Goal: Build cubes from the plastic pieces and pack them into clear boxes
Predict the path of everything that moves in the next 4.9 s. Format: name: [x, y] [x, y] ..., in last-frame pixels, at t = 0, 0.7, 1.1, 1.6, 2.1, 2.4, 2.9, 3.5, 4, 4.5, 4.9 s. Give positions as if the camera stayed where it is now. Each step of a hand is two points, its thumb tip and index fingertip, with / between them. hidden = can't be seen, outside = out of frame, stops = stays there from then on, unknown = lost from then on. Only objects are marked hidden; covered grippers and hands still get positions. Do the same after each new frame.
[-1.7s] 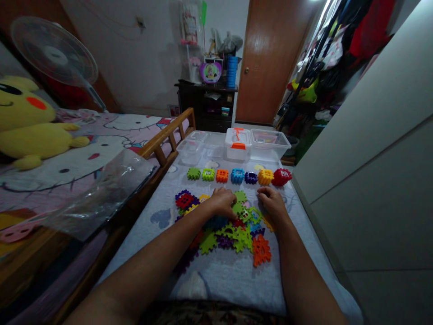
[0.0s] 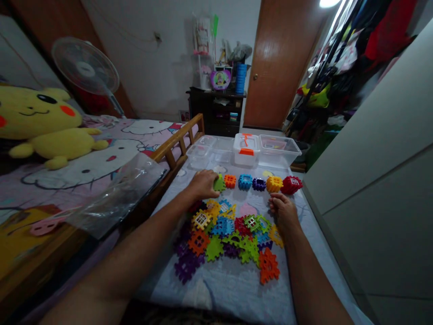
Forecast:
green plastic building piece: [219, 183] [203, 175] stops
yellow square frame piece: [202, 219] [202, 219] [202, 219] [202, 219] [202, 219] [202, 219] [202, 219] [202, 219] [208, 215] [220, 211] [248, 206]
left hand: [219, 193]/[218, 183] [198, 181]/[203, 173] [197, 183]/[204, 172] [187, 195]/[194, 186] [185, 213]/[201, 202] [193, 208]/[204, 203] [194, 239]/[201, 210] [197, 265]/[203, 218] [207, 224]/[212, 215] [218, 207]/[225, 204] [246, 201]/[252, 200]
right hand: [272, 199]/[273, 197] [270, 199]/[271, 197] [270, 199]/[271, 197] [269, 200]/[271, 197] [269, 200]/[271, 197] [270, 200]/[271, 197] [269, 200]/[271, 197] [269, 201]/[270, 197] [267, 201]/[268, 198] [266, 202]/[266, 199] [262, 202]/[262, 199]

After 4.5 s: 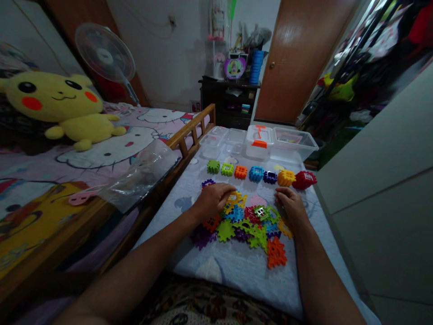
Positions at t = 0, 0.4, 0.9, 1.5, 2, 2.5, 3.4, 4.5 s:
yellow square frame piece: [232, 198] [258, 197] [255, 198] [275, 191] [276, 202] stops
yellow plastic building piece: [285, 228] [285, 228] [285, 228] [285, 228] [285, 228] [285, 228] [291, 218] [277, 200]
left hand: [230, 194]/[237, 193] [256, 192]/[262, 192] [215, 182]/[215, 177] [212, 181]/[212, 180] [208, 181]/[209, 181] stops
right hand: [276, 194]/[276, 191] [273, 194]/[272, 191] [266, 198]/[263, 192] [277, 192]/[277, 191] [281, 206]/[279, 198] [286, 213]/[284, 208] [289, 223]/[291, 220] [273, 208]/[275, 198]

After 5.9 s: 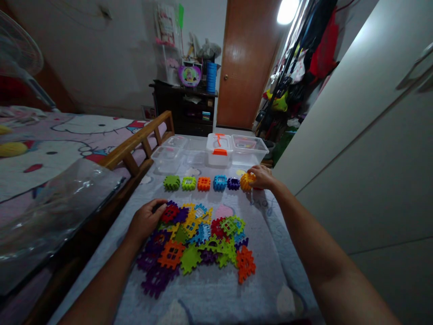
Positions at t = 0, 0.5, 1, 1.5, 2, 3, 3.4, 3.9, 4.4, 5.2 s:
green window piece: [229, 226] [229, 226] [229, 226] [231, 217] [240, 207] [237, 211] [239, 207] stops
green open frame piece: [237, 225] [237, 225] [237, 225] [237, 225] [237, 225] [237, 225] [238, 223] [245, 209] [247, 209] [192, 181]
right hand: [250, 183]/[247, 174] [250, 188]/[247, 176] [244, 200]/[239, 183] [237, 216]/[232, 215] [245, 207]/[242, 201] [245, 210]/[242, 209] [237, 231]/[237, 221] [250, 209]/[249, 202] [244, 215]/[246, 204] [196, 189]/[196, 178]

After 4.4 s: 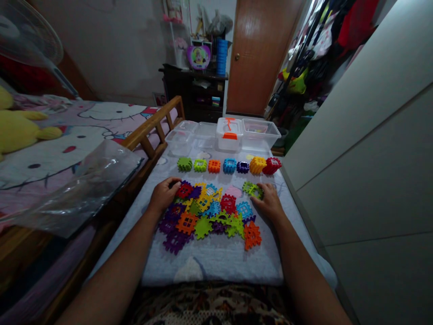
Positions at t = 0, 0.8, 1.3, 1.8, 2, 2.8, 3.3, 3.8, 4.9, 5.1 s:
green open frame piece: [255, 190] [203, 163] stops
red plastic building piece: [184, 190] [184, 190] [184, 190] [184, 190] [184, 190] [192, 184] [233, 186] stops
red plastic building piece: [228, 204] [228, 204] [228, 204] [228, 204] [228, 204] [228, 204] [228, 204] [228, 200] [237, 189] [236, 184]
right hand: [252, 196]/[254, 186] [206, 171]/[207, 160] [199, 169]/[200, 161] [200, 168]/[200, 161] [199, 168]/[199, 159] [199, 182]/[193, 184] [238, 184]/[234, 181] [229, 208]/[229, 202] [233, 195]/[235, 186] [232, 191]/[234, 182]

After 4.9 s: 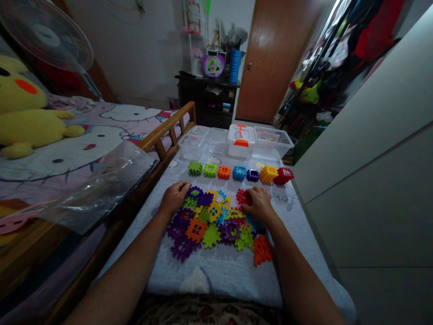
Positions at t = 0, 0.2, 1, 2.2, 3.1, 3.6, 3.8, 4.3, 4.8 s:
green window piece: [260, 196] [260, 196] [260, 196] [260, 196] [260, 196] [259, 198] [259, 197] [250, 187] [201, 166]
red plastic building piece: [242, 197] [243, 195] [242, 194] hidden [286, 173] stops
red plastic building piece: [246, 198] [246, 192] [244, 192] hidden [288, 171] stops

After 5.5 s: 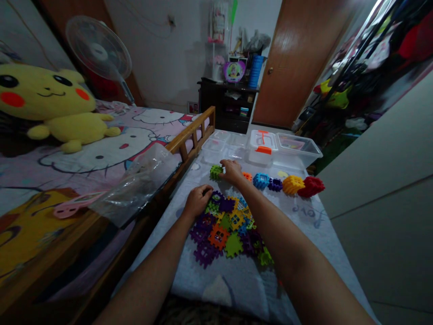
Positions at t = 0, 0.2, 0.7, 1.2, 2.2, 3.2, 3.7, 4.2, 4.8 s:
solid purple building piece: [227, 205] [227, 205] [227, 205] [227, 205] [265, 199] [263, 204] stops
purple square frame piece: [216, 198] [216, 198] [216, 198] [216, 198] [220, 197] [222, 197] [222, 191] [256, 201] [265, 203]
left hand: [212, 191]/[215, 192] [212, 191]/[214, 192] [215, 197]/[214, 193] [212, 193]/[213, 191] [212, 202]/[217, 194] [216, 200]/[218, 200] [220, 187]/[222, 187] [252, 201]/[251, 198] [210, 188]/[210, 186]
right hand: [220, 175]/[220, 164] [224, 174]/[224, 160] [272, 210]/[268, 205] [236, 213]/[230, 201] [271, 199]/[268, 200] [273, 213]/[265, 197] [269, 206]/[264, 197] [250, 212]/[253, 195] [264, 211]/[264, 196]

